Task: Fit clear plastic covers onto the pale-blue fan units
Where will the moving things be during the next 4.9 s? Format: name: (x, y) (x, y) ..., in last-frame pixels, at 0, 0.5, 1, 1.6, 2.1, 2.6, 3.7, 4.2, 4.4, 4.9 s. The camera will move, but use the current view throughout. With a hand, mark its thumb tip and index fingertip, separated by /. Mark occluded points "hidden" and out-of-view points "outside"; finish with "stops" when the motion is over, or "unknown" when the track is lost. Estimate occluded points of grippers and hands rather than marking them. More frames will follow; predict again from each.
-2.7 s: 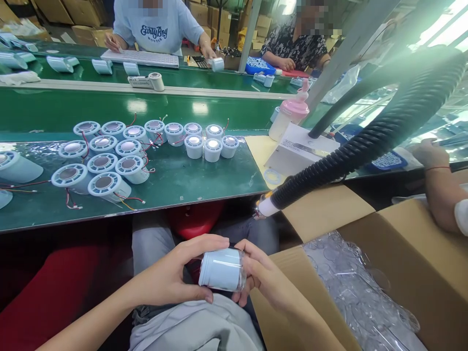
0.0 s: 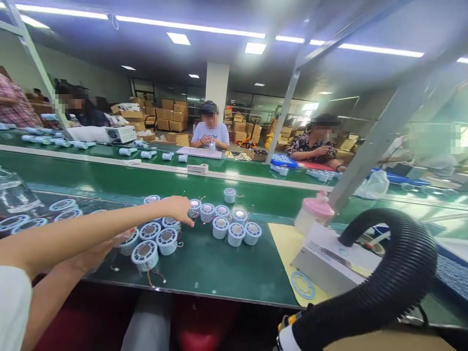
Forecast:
pale-blue fan unit: (167, 241) (165, 240) outside outside outside outside outside outside outside outside
left hand: (194, 219)/(190, 213) (169, 253)/(176, 235) (241, 350)/outside outside outside outside outside outside outside outside

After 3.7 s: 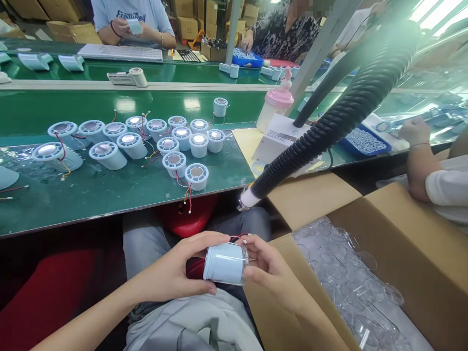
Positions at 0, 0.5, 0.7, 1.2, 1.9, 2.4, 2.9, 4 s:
pale-blue fan unit: (224, 263) (223, 266) (223, 266) (222, 271) (222, 273) (222, 272) (231, 234) (231, 245)
clear plastic cover: (237, 265) (237, 268) (236, 268) (237, 273) (237, 275) (237, 274) (241, 240) (242, 249)
left hand: (217, 293)/(229, 238) (214, 295)/(228, 241) (212, 296)/(227, 243) (211, 303)/(227, 246) (210, 307)/(225, 247) (209, 303)/(225, 245) (224, 255)/(233, 210) (225, 267)/(236, 229)
right hand: (244, 269)/(237, 247) (242, 250)/(236, 257) (241, 251)/(236, 257) (246, 265)/(238, 258) (243, 251)/(238, 266) (239, 240)/(228, 278) (243, 225)/(225, 241) (244, 231)/(224, 255)

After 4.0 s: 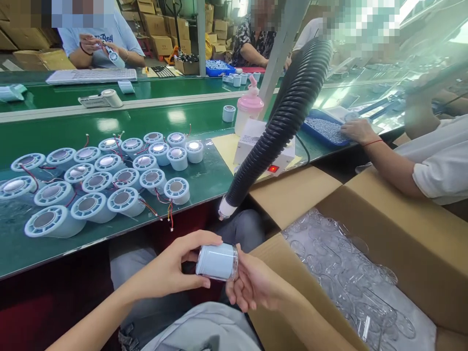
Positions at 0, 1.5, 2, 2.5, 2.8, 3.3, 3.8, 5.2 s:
pale-blue fan unit: (216, 261) (142, 111) (146, 116) stops
clear plastic cover: (227, 263) (145, 115) (148, 120) stops
pale-blue fan unit: (176, 190) (176, 190) (172, 197) (181, 263) (187, 274) (196, 266) (202, 269) (198, 283)
clear plastic cover: hidden hidden hidden (222, 255) (215, 261) (209, 274) (212, 270) (208, 283)
left hand: (211, 286)/(220, 242) (165, 108)/(165, 107) (160, 201)/(175, 207) (187, 234)/(190, 251) (193, 270)/(203, 271) (205, 292)/(205, 254) (200, 292)/(208, 248) (190, 323)/(202, 257)

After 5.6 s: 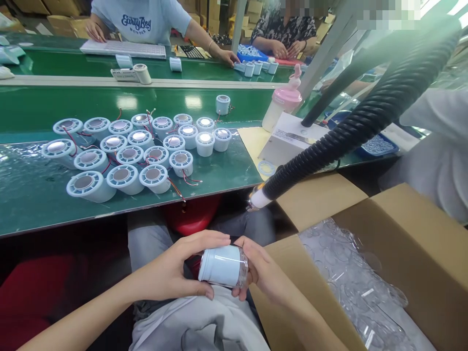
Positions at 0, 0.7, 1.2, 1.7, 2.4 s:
pale-blue fan unit: (220, 265) (222, 265) (224, 254) (250, 219) (247, 238)
clear plastic cover: (235, 267) (238, 267) (235, 257) (254, 223) (254, 239)
left hand: (212, 299)/(228, 243) (213, 293)/(229, 245) (220, 275)/(226, 230) (242, 226)/(243, 192) (227, 257)/(240, 220)
right hand: (241, 239)/(235, 256) (241, 240)/(224, 278) (236, 273)/(236, 248) (240, 234)/(252, 221) (245, 255)/(241, 224)

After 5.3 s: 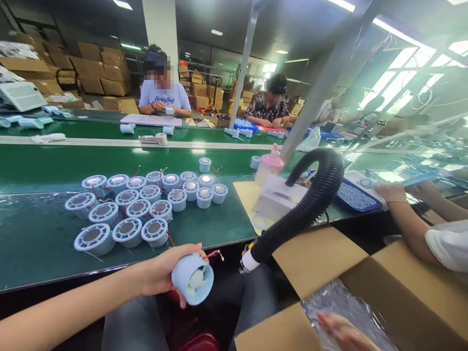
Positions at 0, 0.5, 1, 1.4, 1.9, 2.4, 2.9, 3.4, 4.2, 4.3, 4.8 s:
pale-blue fan unit: (192, 278) (209, 314) (217, 314) (220, 315) (222, 330) (223, 332) (221, 335) (233, 294) (228, 294) (228, 296) (230, 311)
clear plastic cover: hidden (233, 304) (232, 323) (232, 320) (235, 334) (238, 336) (236, 340) (244, 305) (248, 306) (249, 309) (242, 319)
left hand: (203, 242)/(206, 264) (218, 306)/(224, 311) outside/(230, 295) (221, 344)/(229, 293) outside/(231, 297) outside/(229, 299) outside/(229, 304) (230, 310)/(235, 261) (219, 309)/(233, 293) (218, 311)/(236, 301) (220, 332)/(235, 281)

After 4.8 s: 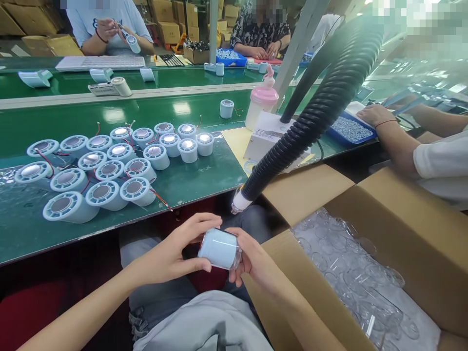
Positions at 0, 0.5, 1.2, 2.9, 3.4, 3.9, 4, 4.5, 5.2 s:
pale-blue fan unit: (219, 249) (216, 255) (238, 223) hidden (174, 107) stops
clear plastic cover: (230, 253) (228, 257) (242, 226) hidden (175, 111) stops
pale-blue fan unit: (137, 191) (137, 191) (137, 191) (137, 191) (133, 199) (182, 242) (190, 253) (202, 248) (209, 257)
clear plastic cover: hidden hidden hidden hidden hidden (247, 245) (227, 248) (216, 252) (221, 258)
left hand: (211, 266)/(222, 224) (209, 273)/(219, 235) (234, 223)/(236, 201) unknown
right hand: (237, 231)/(224, 235) (242, 249)/(220, 245) (232, 239)/(246, 226) (313, 226)/(315, 224) unknown

